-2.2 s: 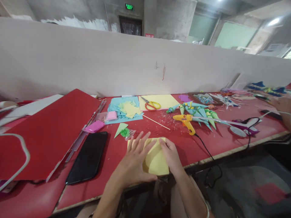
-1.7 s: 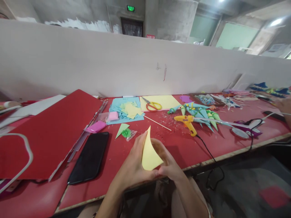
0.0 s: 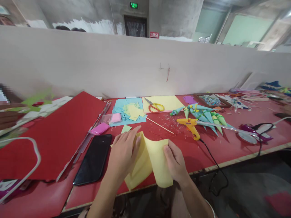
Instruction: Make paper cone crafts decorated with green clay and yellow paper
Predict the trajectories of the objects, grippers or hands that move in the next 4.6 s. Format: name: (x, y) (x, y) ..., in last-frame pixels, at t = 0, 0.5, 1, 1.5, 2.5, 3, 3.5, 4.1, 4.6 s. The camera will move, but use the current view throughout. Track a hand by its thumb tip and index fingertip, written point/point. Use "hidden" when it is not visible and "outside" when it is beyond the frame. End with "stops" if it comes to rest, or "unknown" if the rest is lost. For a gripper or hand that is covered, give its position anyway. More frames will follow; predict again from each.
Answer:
yellow paper sheet with creases: (149, 160) (147, 162) (147, 158) (151, 154) (143, 155) (142, 159) (150, 158) (153, 154) (149, 162)
left hand: (139, 137)/(142, 131) (140, 131)/(132, 142) (133, 136)/(132, 139) (135, 149)/(137, 147) (117, 145)/(116, 159) (114, 146)/(117, 154) (117, 145)/(119, 151) (122, 145)/(123, 153) (115, 146)/(113, 158)
right hand: (163, 145)/(161, 156) (170, 138)/(171, 149) (172, 137)/(173, 147) (174, 137)/(175, 148) (171, 141)/(173, 151) (171, 142)/(175, 153) (173, 140)/(178, 151) (181, 138)/(182, 149) (179, 137)/(181, 149)

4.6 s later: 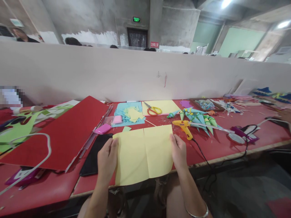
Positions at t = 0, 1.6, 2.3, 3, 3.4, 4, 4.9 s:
yellow paper sheet with creases: (145, 154) (162, 153) (159, 158) (157, 157) (154, 156) stops
yellow paper half-sheet: hidden (132, 132) (146, 131) stops
left hand: (117, 141)/(115, 151) (120, 126)/(120, 117) (152, 165)/(154, 147) (148, 161)/(149, 146) (146, 160)/(150, 146) (153, 166)/(149, 144) (154, 170)/(149, 146)
right hand: (171, 135)/(173, 145) (170, 139)/(170, 145) (167, 145)/(162, 135) (168, 162)/(162, 165) (157, 155)/(158, 159) (151, 151)/(153, 152) (150, 149)/(154, 151)

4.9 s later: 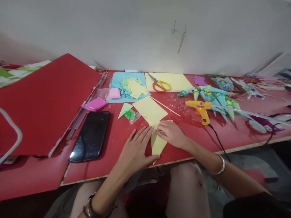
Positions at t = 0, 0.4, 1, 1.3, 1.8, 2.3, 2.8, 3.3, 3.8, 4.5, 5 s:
yellow paper sheet with creases: (159, 140) (159, 141) (158, 139) (160, 136) (160, 135) (160, 135) (160, 134) (157, 149) (155, 157) (155, 151) (155, 149)
left hand: (160, 156)/(154, 129) (157, 156)/(157, 136) (155, 160)/(157, 139) (154, 161)/(157, 139) (153, 161)/(156, 139) (151, 161)/(156, 138) (159, 167)/(165, 143) (150, 160)/(159, 151) (136, 162)/(150, 158) (144, 163)/(144, 163) (140, 157)/(135, 164)
right hand: (155, 132)/(159, 134) (155, 132)/(159, 134) (157, 132)/(158, 131) (166, 152)/(156, 149) (173, 149)/(165, 144) (179, 135)/(173, 130) (164, 155)/(162, 139) (166, 163)/(160, 158) (166, 162)/(156, 157) (164, 161)/(161, 160) (160, 149)/(167, 154)

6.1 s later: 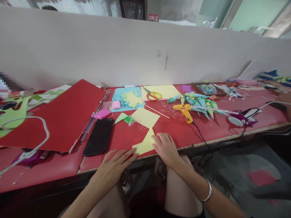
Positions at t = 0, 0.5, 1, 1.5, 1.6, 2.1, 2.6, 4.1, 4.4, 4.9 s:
yellow paper sheet with creases: (147, 144) (148, 144) (147, 144) (145, 144) (145, 143) (155, 144) (153, 145) (152, 145) (145, 141) (145, 141)
narrow yellow paper strip: hidden hidden hidden hidden hidden hidden hidden (175, 138) (164, 136) (130, 100)
left hand: (117, 164)/(138, 156) (120, 167)/(139, 155) (119, 167)/(138, 156) (133, 161)/(138, 148) (138, 157)/(142, 146) (146, 144)/(148, 141) (146, 142)/(148, 136) (154, 142)/(149, 132) (153, 138)/(154, 130) (129, 105)/(130, 110)
right hand: (154, 144)/(151, 139) (155, 158)/(151, 149) (159, 147)/(155, 142) (152, 147)/(148, 147) (153, 143)/(150, 146) (157, 131)/(154, 136) (156, 135)/(153, 135) (177, 138)/(172, 139) (166, 135)/(163, 137) (147, 148)/(148, 131)

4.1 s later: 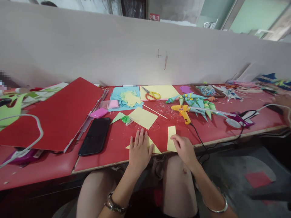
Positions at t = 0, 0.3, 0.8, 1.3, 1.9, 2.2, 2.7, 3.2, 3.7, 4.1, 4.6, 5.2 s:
yellow paper sheet with creases: (149, 145) (142, 142) (142, 142) (142, 142) (146, 146) (146, 152) (145, 152) (144, 147) (143, 146) (143, 146) (143, 146) (145, 144)
narrow yellow paper strip: (172, 139) (161, 137) (127, 100) stops
left hand: (151, 143)/(147, 132) (150, 139)/(151, 131) (127, 105)/(128, 110) (124, 99)/(121, 97) (149, 171)/(157, 141) (134, 159)/(146, 148) (136, 160)/(144, 153) (137, 151)/(135, 156) (133, 148)/(133, 154) (133, 149)/(134, 151) (131, 154)/(140, 147) (129, 155)/(138, 146)
right hand: (174, 139)/(169, 140) (164, 136)/(160, 138) (144, 149)/(146, 131) (148, 149)/(145, 133) (152, 146)/(146, 146) (154, 145)/(148, 150) (156, 154)/(150, 154) (152, 144)/(155, 150) (151, 140)/(156, 147) (150, 140)/(155, 146) (151, 140)/(155, 145) (137, 162)/(131, 156)

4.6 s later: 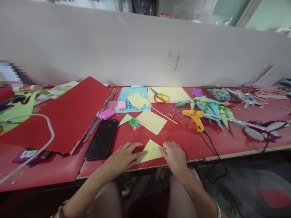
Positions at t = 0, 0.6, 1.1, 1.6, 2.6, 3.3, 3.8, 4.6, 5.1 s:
yellow paper sheet with creases: (151, 152) (153, 149) (152, 151) (152, 151) (154, 166) (149, 177) (155, 173) (150, 155) (148, 151)
left hand: (138, 161)/(148, 153) (136, 161)/(146, 152) (136, 160)/(147, 152) (137, 160)/(146, 151) (145, 172)/(144, 175) (147, 169)/(145, 171) (132, 161)/(130, 171) (141, 151)/(140, 158) (136, 150)/(134, 156)
right hand: (160, 146)/(164, 152) (145, 170)/(138, 163) (163, 169)/(160, 156) (179, 162)/(173, 154) (166, 158)/(162, 162) (150, 170)/(153, 171) (164, 164)/(168, 172) (149, 150)/(148, 152) (170, 142)/(168, 146)

